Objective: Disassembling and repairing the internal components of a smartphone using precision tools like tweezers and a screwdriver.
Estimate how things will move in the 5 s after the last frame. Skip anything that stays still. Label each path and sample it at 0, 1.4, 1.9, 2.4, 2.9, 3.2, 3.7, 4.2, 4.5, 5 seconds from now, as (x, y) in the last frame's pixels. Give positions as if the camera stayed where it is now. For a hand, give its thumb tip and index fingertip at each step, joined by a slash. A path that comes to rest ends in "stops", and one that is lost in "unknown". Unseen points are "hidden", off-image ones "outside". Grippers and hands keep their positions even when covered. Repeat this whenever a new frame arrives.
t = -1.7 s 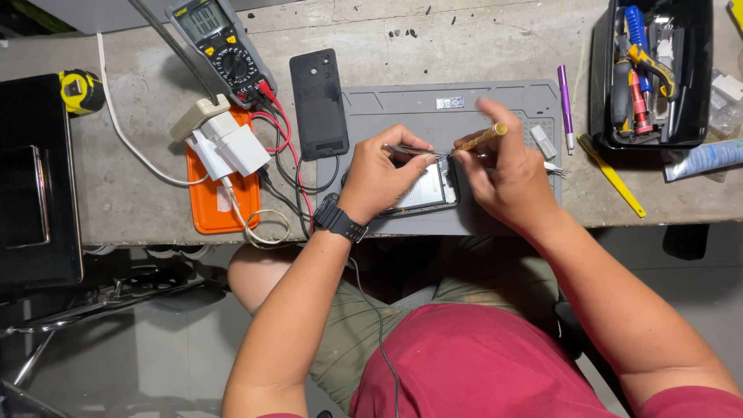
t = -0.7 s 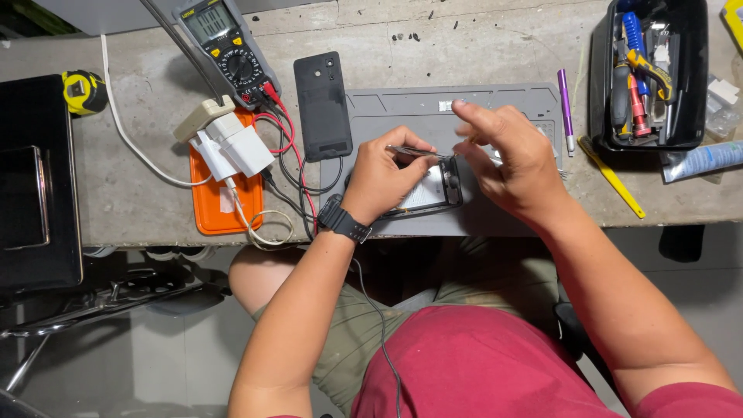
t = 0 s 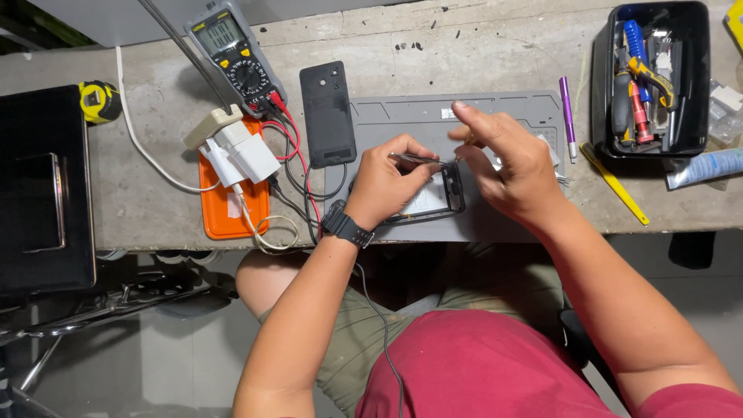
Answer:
dark metal tweezers: (416, 160) (415, 159) (415, 158) (414, 159) (407, 152) (407, 153) (407, 150) (412, 149) (447, 127) (516, 99)
gold precision screwdriver: (468, 140) (470, 142) (465, 144) (470, 144) (467, 139) (463, 151) (471, 144) (512, 172) (494, 198) (492, 204)
left hand: (435, 166)/(432, 156) (432, 166)/(432, 156) (433, 168)/(433, 156) (433, 167)/(431, 155) (426, 161)/(422, 149) (425, 163)/(422, 151) (425, 161)/(422, 148) (427, 161)/(424, 148) (466, 139)/(465, 125) (528, 114)/(530, 103)
right hand: (461, 142)/(453, 107) (454, 146)/(456, 112) (456, 152)/(445, 117) (455, 149)/(455, 113) (463, 147)/(450, 107) (452, 156)/(441, 123) (466, 151)/(467, 106) (489, 180)/(507, 149) (473, 194)/(476, 177) (485, 193)/(479, 181)

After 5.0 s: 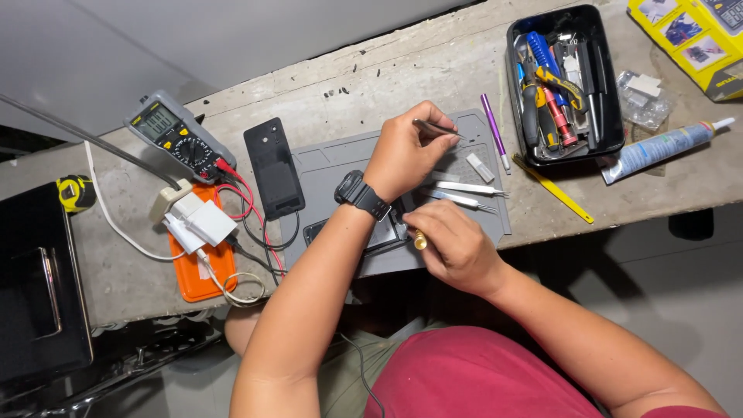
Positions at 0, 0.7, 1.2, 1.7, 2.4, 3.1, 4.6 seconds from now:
dark metal tweezers: (437, 128) (441, 126) (446, 132) (442, 128) (443, 123) (439, 119) (449, 119)
left hand: (452, 139)/(451, 129) (458, 137)/(457, 128) (461, 141)/(462, 130) (459, 135)/(459, 124) (459, 131)/(455, 128) (456, 127)/(452, 122) (466, 126)/(461, 121)

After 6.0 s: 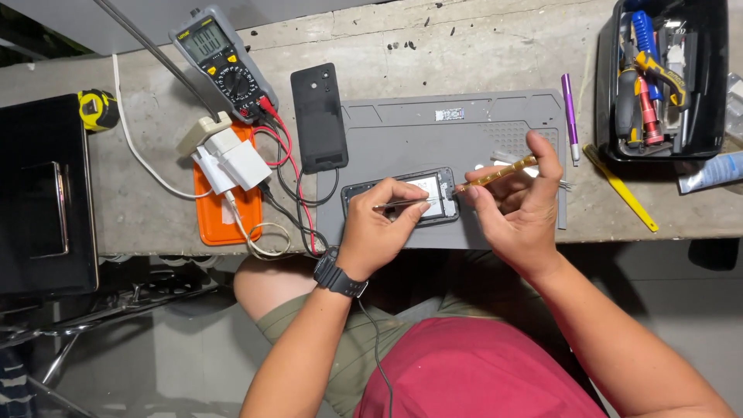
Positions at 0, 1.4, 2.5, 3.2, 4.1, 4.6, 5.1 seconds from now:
gold precision screwdriver: (496, 175) (495, 178) (494, 179) (466, 196) (455, 196) (461, 189) (526, 169)
right hand: (474, 190)/(536, 135) (473, 190)/(530, 142) (473, 192)/(524, 144) (458, 203)/(463, 170) (455, 192)/(437, 174) (456, 188)/(444, 166) (503, 176)/(554, 120)

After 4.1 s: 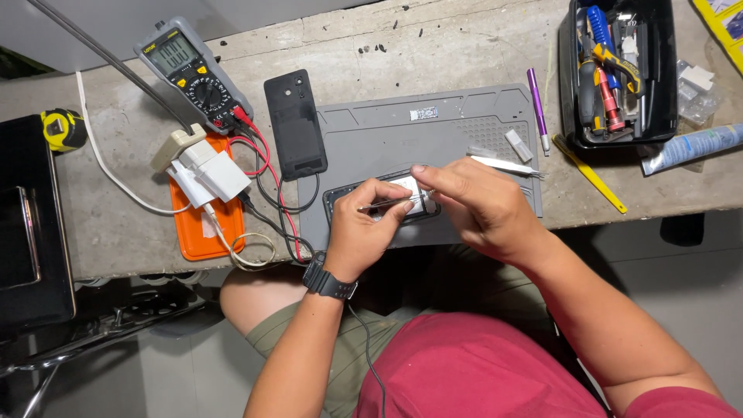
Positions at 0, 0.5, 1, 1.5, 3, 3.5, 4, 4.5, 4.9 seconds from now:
dark metal tweezers: (387, 203) (386, 204) (386, 201) (452, 118) (493, 90) (489, 90) (494, 92) stops
gold precision screwdriver: (433, 193) (438, 185) (500, 161) (503, 186) stops
left hand: (410, 201)/(402, 197) (410, 201)/(401, 197) (409, 201)/(401, 194) (471, 127)/(467, 116) (508, 99)/(506, 91) (501, 96)/(500, 92) (508, 99)/(505, 93) stops
right hand: (433, 189)/(413, 172) (434, 185)/(420, 164) (478, 170)/(522, 113) (479, 189)/(491, 171) stops

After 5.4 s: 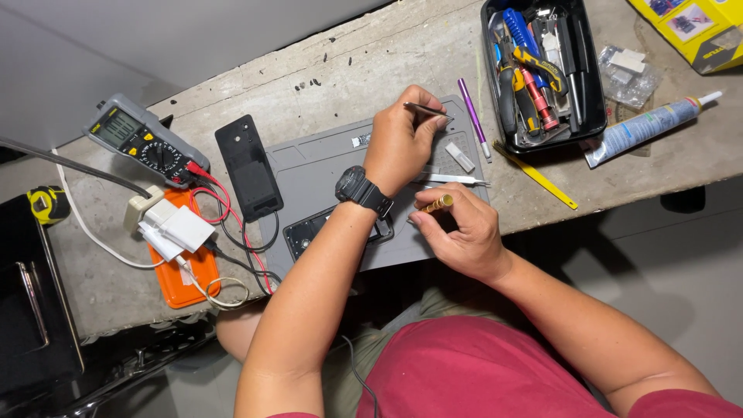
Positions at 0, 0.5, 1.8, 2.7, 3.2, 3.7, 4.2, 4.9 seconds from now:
dark metal tweezers: (426, 110) (340, 178) (343, 254) (342, 255) (334, 250) stops
gold precision screwdriver: (435, 206) (447, 192) (418, 209) (408, 217) (375, 238) (356, 247) (357, 240) (351, 248)
left hand: (440, 117)/(436, 110) (364, 180)/(359, 174) (357, 249)/(352, 250) (358, 250)/(351, 252) (351, 248)/(343, 245) (351, 245)/(343, 242) (352, 246)/(343, 242) (352, 243)/(345, 236)
right hand: (415, 210)/(418, 197) (426, 200)/(439, 189) (397, 222)/(402, 210) (387, 228)/(388, 218) (379, 238)/(362, 219) (365, 249)/(347, 240) (357, 237)/(333, 222) (363, 246)/(346, 241)

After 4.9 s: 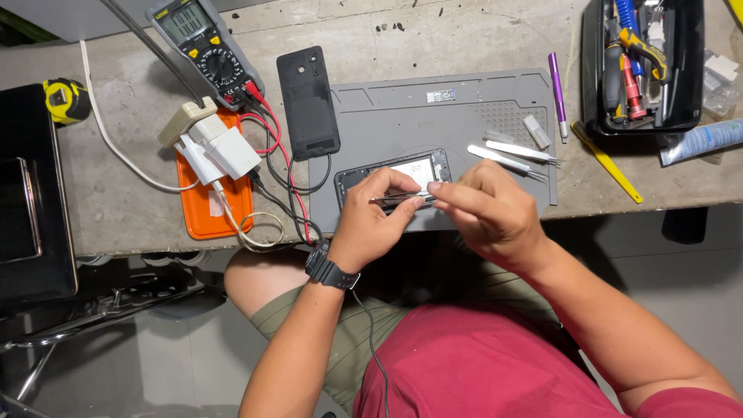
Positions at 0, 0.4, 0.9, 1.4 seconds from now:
dark metal tweezers: (398, 200) (406, 195) (494, 97) (510, 90)
gold precision screwdriver: (434, 197) (469, 197) (517, 196) (513, 200)
left hand: (419, 199)/(413, 190) (423, 198)/(419, 188) (511, 107)/(513, 95) (528, 100)/(524, 95)
right hand: (445, 199)/(434, 188) (453, 201)/(481, 148) (487, 193)/(497, 181) (486, 199)/(498, 185)

